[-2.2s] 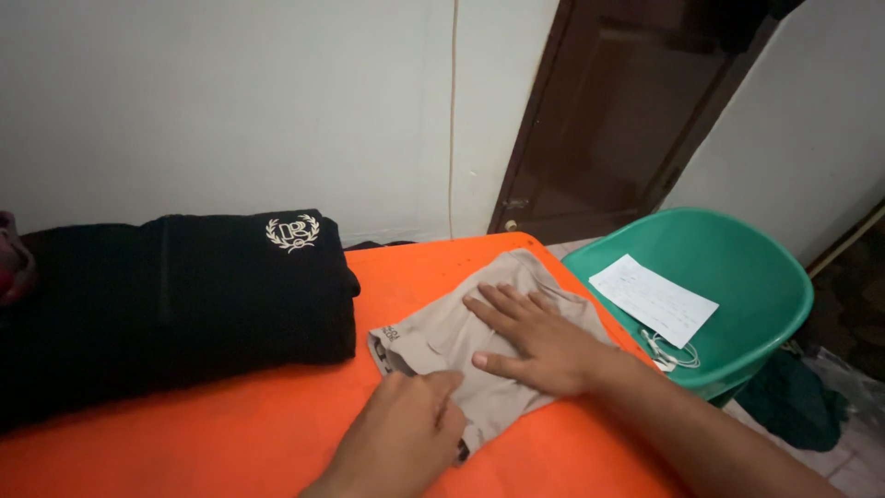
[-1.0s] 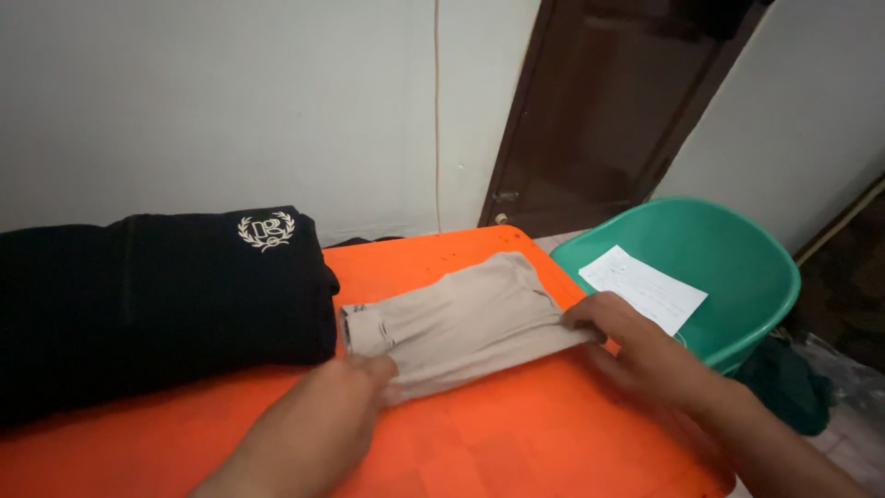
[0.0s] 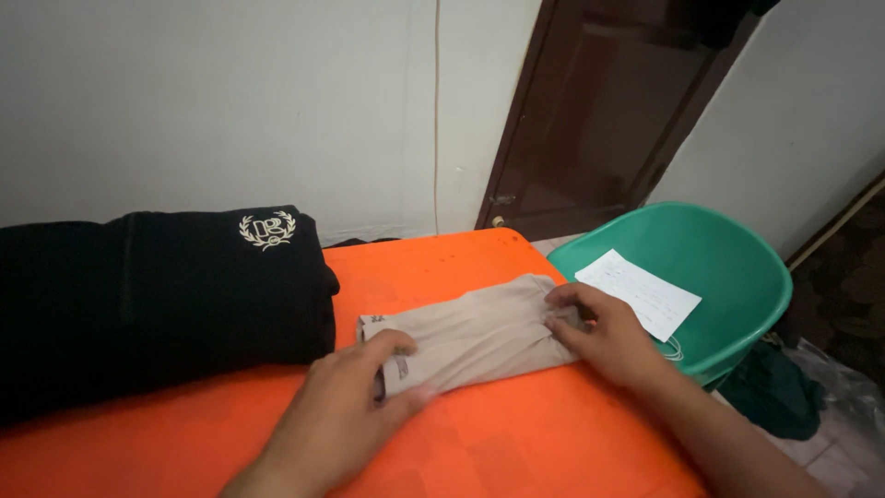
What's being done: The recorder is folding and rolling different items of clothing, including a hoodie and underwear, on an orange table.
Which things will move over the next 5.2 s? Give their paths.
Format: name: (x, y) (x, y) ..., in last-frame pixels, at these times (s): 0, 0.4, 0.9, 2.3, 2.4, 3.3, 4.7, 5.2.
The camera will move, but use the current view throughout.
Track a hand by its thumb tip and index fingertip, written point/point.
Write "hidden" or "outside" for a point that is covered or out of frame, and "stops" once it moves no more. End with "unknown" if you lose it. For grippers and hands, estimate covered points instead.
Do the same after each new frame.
beige underwear: (470, 336) (478, 338) (479, 341) (485, 378) (486, 379) (455, 390) (459, 394) (489, 377)
left hand: (432, 386)/(401, 360) (399, 377)/(404, 341) (389, 349)/(385, 343) (430, 424)/(451, 384) (431, 429)/(454, 389) (445, 416)/(438, 421) (460, 416)/(446, 391) (448, 411)/(435, 383)
right hand: (552, 325)/(553, 305) (585, 370)/(538, 333) (554, 302)/(556, 295) (524, 340)/(501, 312) (511, 358)/(503, 306) (466, 411)/(441, 370) (461, 430)/(449, 384) (489, 390)/(495, 341)

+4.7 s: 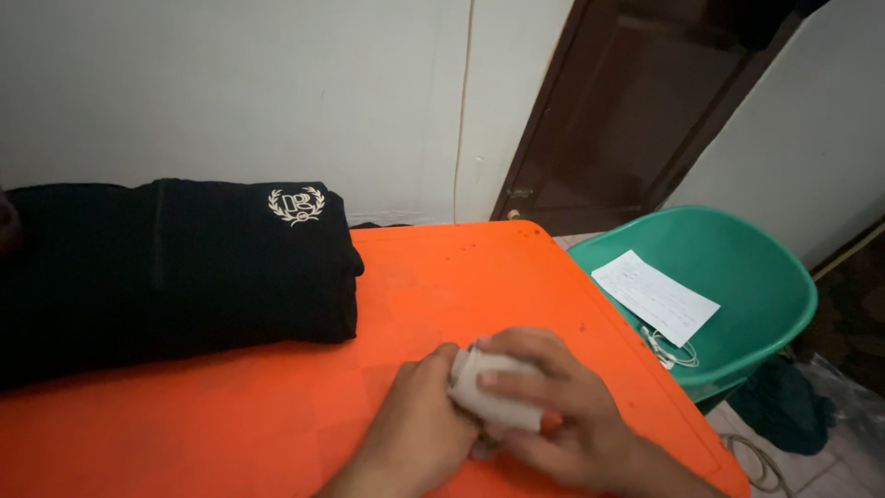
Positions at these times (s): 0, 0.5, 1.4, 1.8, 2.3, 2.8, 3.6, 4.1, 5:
beige underwear: (491, 391) (520, 377) (516, 353) (505, 356) (502, 359) (489, 366) (537, 340) (514, 352) (503, 345)
left hand: (489, 414)/(475, 388) (475, 408)/(463, 378) (485, 397)/(498, 383) (456, 387)/(481, 366) (482, 389)/(492, 352) (471, 392)/(482, 340) (516, 394)/(524, 320) (477, 340)/(483, 327) (465, 361)/(452, 355)
right hand: (491, 428)/(486, 381) (519, 390)/(530, 341) (525, 371)/(519, 319) (522, 367)/(502, 329) (523, 375)/(496, 346) (512, 412)/(473, 356) (526, 343)/(532, 331) (512, 380)/(502, 329) (499, 371)/(490, 328)

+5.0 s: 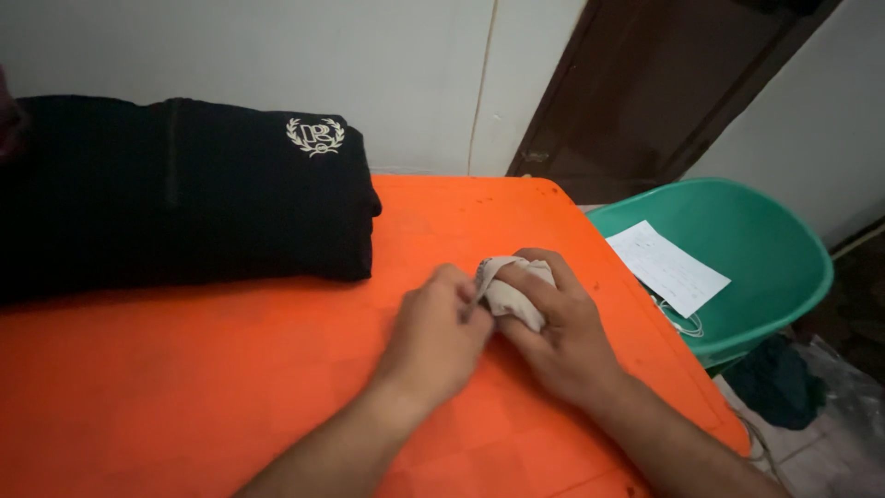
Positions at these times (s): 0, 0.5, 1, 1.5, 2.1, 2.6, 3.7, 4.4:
beige underwear: (514, 290) (507, 284) (515, 288) (514, 290) (487, 304) (528, 300) (533, 316) (551, 298)
left hand: (475, 304)/(462, 297) (519, 295)/(514, 305) (521, 337)/(536, 335) (507, 322)/(494, 271) (478, 277)/(454, 270) (478, 298)/(508, 278) (510, 286)/(520, 309) (540, 331)/(530, 333)
right hand: (509, 315)/(503, 272) (517, 325)/(492, 284) (519, 297)/(526, 271) (541, 273)/(533, 275) (516, 303)/(530, 314) (553, 284)/(534, 250) (523, 306)/(529, 288) (541, 298)/(566, 302)

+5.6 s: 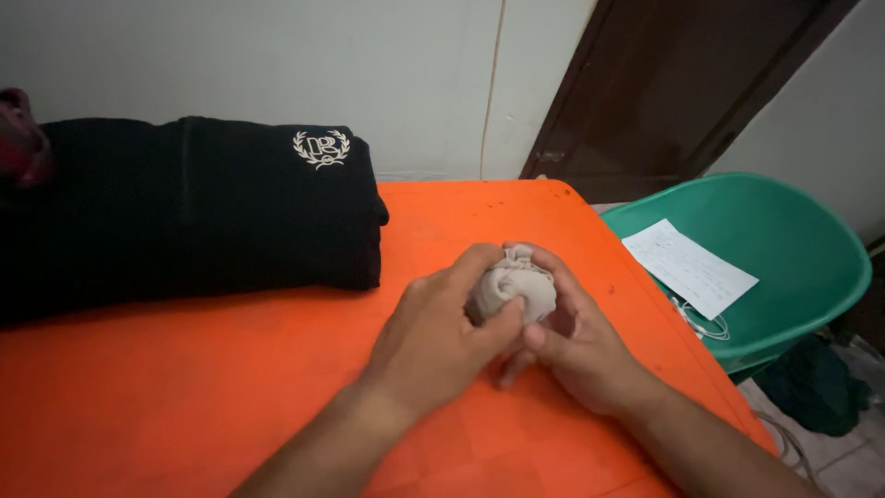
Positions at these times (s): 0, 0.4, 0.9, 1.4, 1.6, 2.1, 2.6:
beige underwear: (513, 289) (512, 313) (511, 293) (219, 115) (116, 121) (97, 120) (86, 114)
left hand: (520, 305)/(506, 256) (507, 298)/(507, 279) (529, 327)/(475, 242) (270, 147)/(186, 46) (166, 172)/(83, 82) (168, 172)/(66, 94) (360, 224)/(328, 258)
right hand: (535, 324)/(510, 255) (528, 307)/(520, 272) (542, 316)/(525, 236) (517, 323)/(493, 264) (498, 338)/(466, 291) (494, 338)/(474, 302) (507, 315)/(474, 295)

